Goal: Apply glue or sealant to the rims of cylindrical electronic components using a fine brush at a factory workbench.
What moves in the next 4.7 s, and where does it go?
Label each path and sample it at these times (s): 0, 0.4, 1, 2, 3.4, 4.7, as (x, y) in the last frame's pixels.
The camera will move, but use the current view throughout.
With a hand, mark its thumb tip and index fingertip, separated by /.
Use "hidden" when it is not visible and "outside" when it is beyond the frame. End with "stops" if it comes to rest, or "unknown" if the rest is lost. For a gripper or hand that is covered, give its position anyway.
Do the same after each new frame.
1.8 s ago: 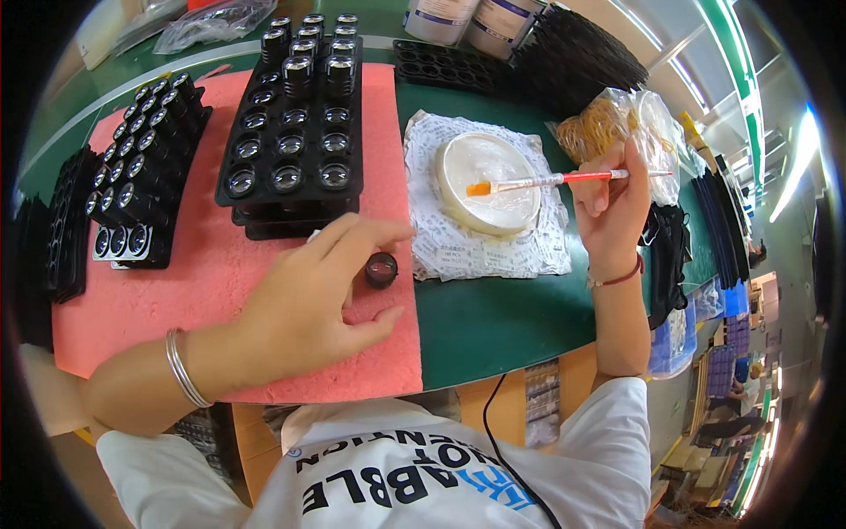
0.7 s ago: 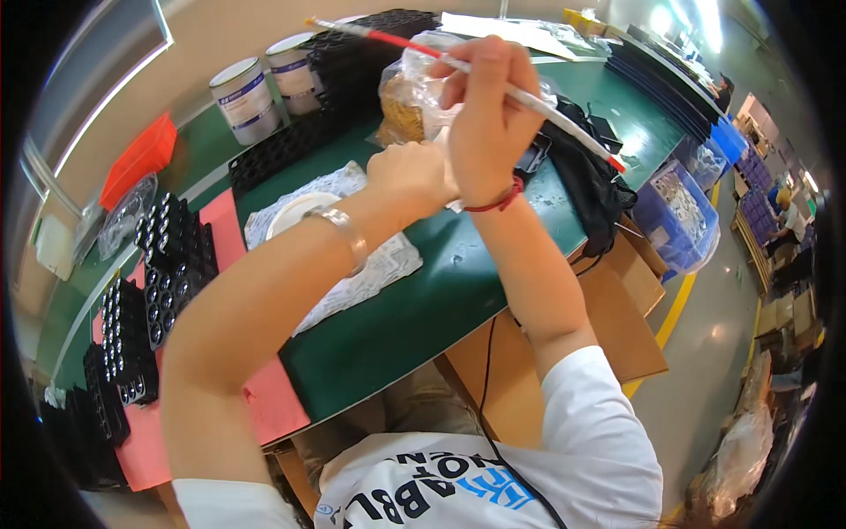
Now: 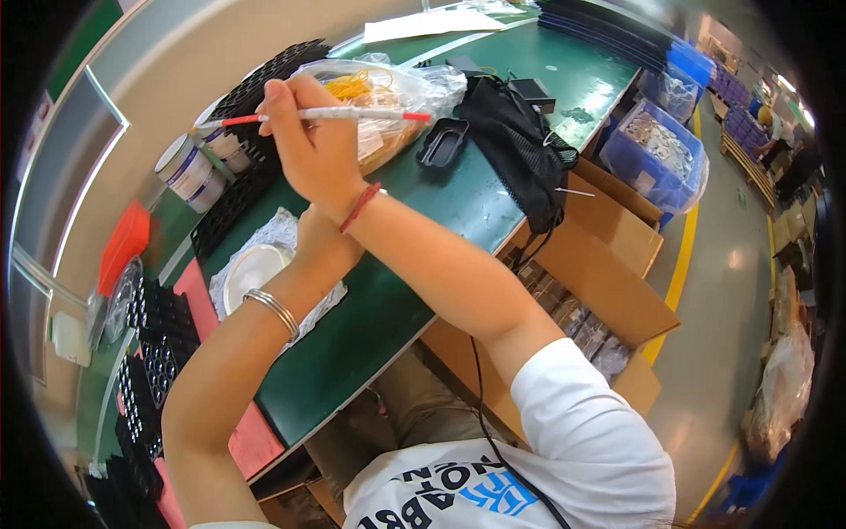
fine brush with red and white handle: (311, 114) (296, 99) (302, 96) (285, 142) (257, 340) (255, 304)
small crumpled white tissue: hidden hidden hidden (170, 425) (213, 405) (218, 406)
left hand: (379, 219)/(368, 202) (364, 240)/(355, 239) (367, 244)/(371, 241) (224, 413)/(200, 403) (234, 409)/(233, 400) (241, 414)/(231, 393)
right hand: (273, 88)/(275, 115) (282, 82)/(279, 111) (282, 84)/(280, 110) (268, 127)/(270, 142) (211, 280)/(244, 289) (224, 256)/(256, 270)

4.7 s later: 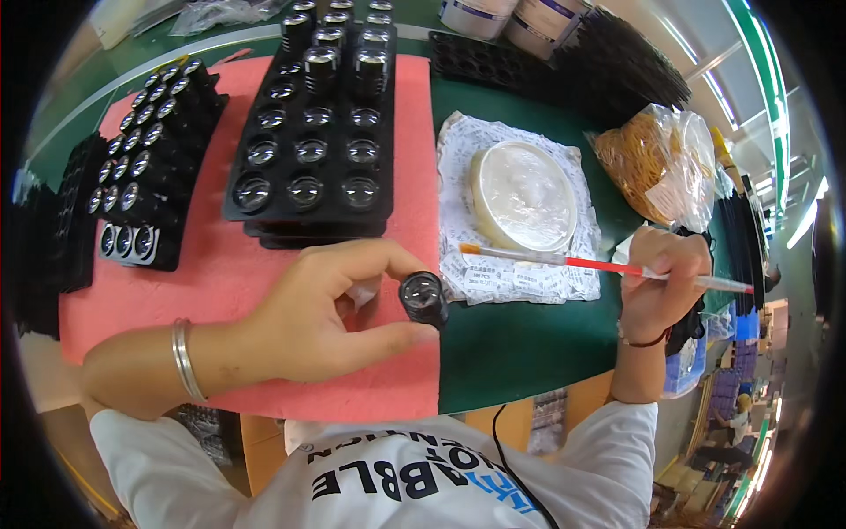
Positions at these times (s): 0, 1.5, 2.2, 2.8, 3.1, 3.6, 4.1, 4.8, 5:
fine brush with red and white handle: (608, 266) (660, 262) (686, 258) (666, 266) (631, 231) (596, 263) (604, 242) (602, 269) (603, 269)
black cylindrical component: (423, 299) (120, 243) (125, 243) stops
black cylindrical component: (321, 70) (321, 70) (319, 64) (420, 307) (420, 266) (432, 263) stops
small crumpled white tissue: (362, 290) (79, 273) hidden hidden (358, 280) (360, 278) (367, 284) stops
left hand: (416, 337)/(421, 296) (123, 235)/(94, 216) (312, 88)/(286, 59) (401, 331)/(422, 291) (419, 299)/(420, 263) (432, 298)/(428, 265) (428, 299)/(439, 258) (429, 299)/(429, 262) (426, 297)/(429, 262)
right hand: (700, 257)/(661, 264) (716, 271)/(683, 265) (692, 223)/(666, 233) (655, 229)/(633, 252) (701, 211)/(662, 229) (697, 258)/(655, 261) (672, 233)/(639, 241) (696, 256)/(660, 265) (692, 256)/(657, 264)

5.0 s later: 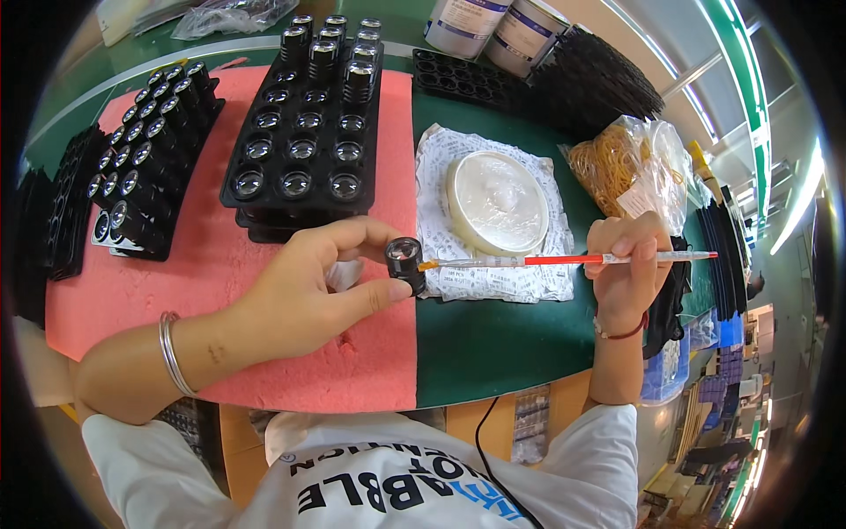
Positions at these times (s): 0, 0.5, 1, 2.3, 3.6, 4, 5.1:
black cylindrical component: (406, 263) (404, 267) (407, 275) (410, 275) (411, 281) stops
left hand: (399, 288)/(402, 256) (402, 296)/(402, 264) (404, 303)/(403, 271) (406, 303)/(407, 272) (408, 311)/(407, 278) (406, 315)/(405, 282) (401, 310)/(412, 275)
right hand: (655, 241)/(621, 253) (655, 242)/(618, 250) (649, 234)/(611, 245) (649, 232)/(612, 247) (637, 220)/(604, 243) (607, 235)/(585, 254) (651, 200)/(623, 236)

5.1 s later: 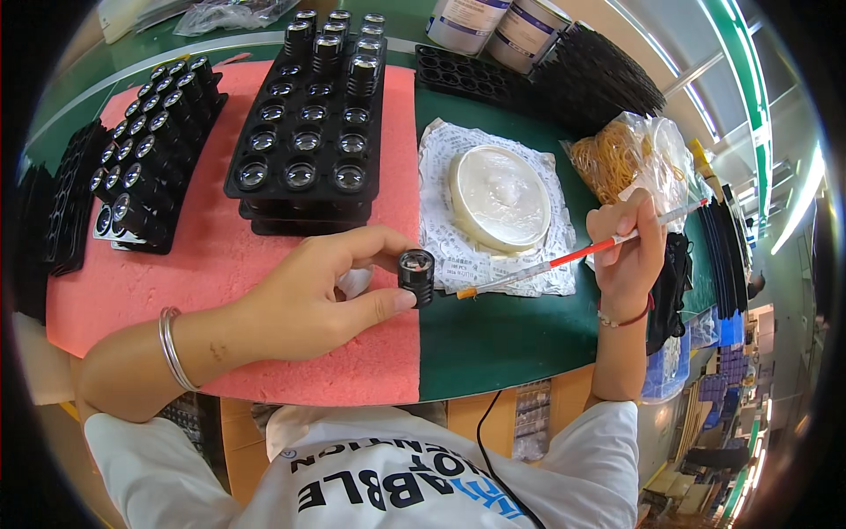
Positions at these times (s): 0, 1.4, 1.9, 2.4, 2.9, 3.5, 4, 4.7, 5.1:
fine brush with red and white handle: (584, 251) (587, 250) (602, 249) (568, 260) (570, 246) (572, 246) (576, 250) (577, 256) (577, 264)
left hand: (404, 303)/(415, 268) (410, 317)/(408, 278) (409, 300)/(415, 271) (407, 301)/(412, 264) (407, 296)/(412, 264) (408, 298)/(413, 266) (407, 308)/(412, 271) (406, 325)/(410, 284) (409, 327)/(413, 285)
right hand: (653, 195)/(625, 231) (640, 203)/(606, 236) (666, 190)/(640, 221) (650, 239)/(615, 249) (644, 226)/(612, 239) (635, 229)/(603, 237) (624, 228)/(590, 246) (603, 239)/(575, 254) (591, 249)/(565, 256)

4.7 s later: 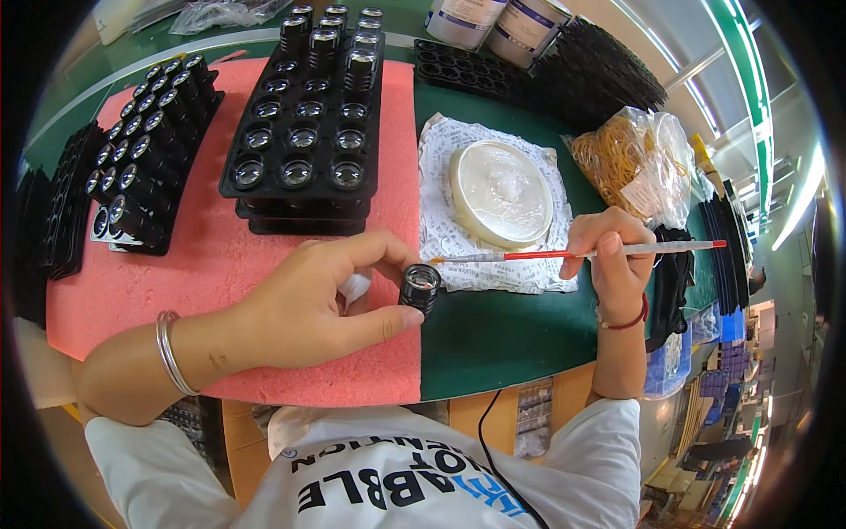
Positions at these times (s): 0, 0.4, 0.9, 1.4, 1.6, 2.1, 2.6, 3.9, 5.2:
fine brush with red and white handle: (579, 253) (579, 261) (586, 251) (588, 200) (593, 219) (576, 247) (565, 247) (571, 238) (571, 248)
black cylindrical component: (419, 288) (420, 288) (417, 282) (413, 271) (415, 269) (409, 261) stops
small crumpled white tissue: (354, 286) (355, 285) (352, 283) (348, 279) (351, 277) (344, 273) stops
left hand: (406, 324)/(410, 282) (409, 326)/(413, 283) (408, 316)/(413, 277) (403, 297)/(414, 266) (405, 297)/(413, 265) (408, 292)/(409, 258) (401, 289)/(407, 253) (410, 300)/(399, 263) (398, 297)/(403, 252)
right hand: (605, 235)/(577, 250) (593, 246)/(567, 253) (636, 220)/(594, 247) (654, 183)/(629, 190) (653, 196)/(624, 212) (675, 238)/(636, 247) (638, 232)/(610, 244) (652, 222)/(627, 221) (648, 219)/(626, 221)

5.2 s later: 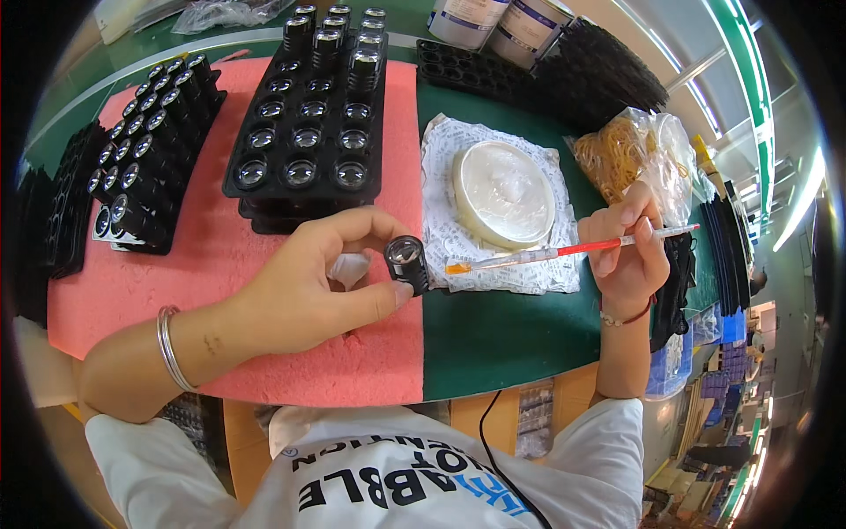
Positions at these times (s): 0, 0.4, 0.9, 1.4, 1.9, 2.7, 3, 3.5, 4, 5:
right hand: (651, 220)/(629, 223) (647, 222)/(627, 226) (632, 228)/(609, 231) (639, 222)/(615, 230) (641, 220)/(620, 229) (644, 222)/(621, 230) (642, 231)/(619, 236) (650, 212)/(631, 203) (638, 234)/(618, 219) (635, 236)/(617, 222)

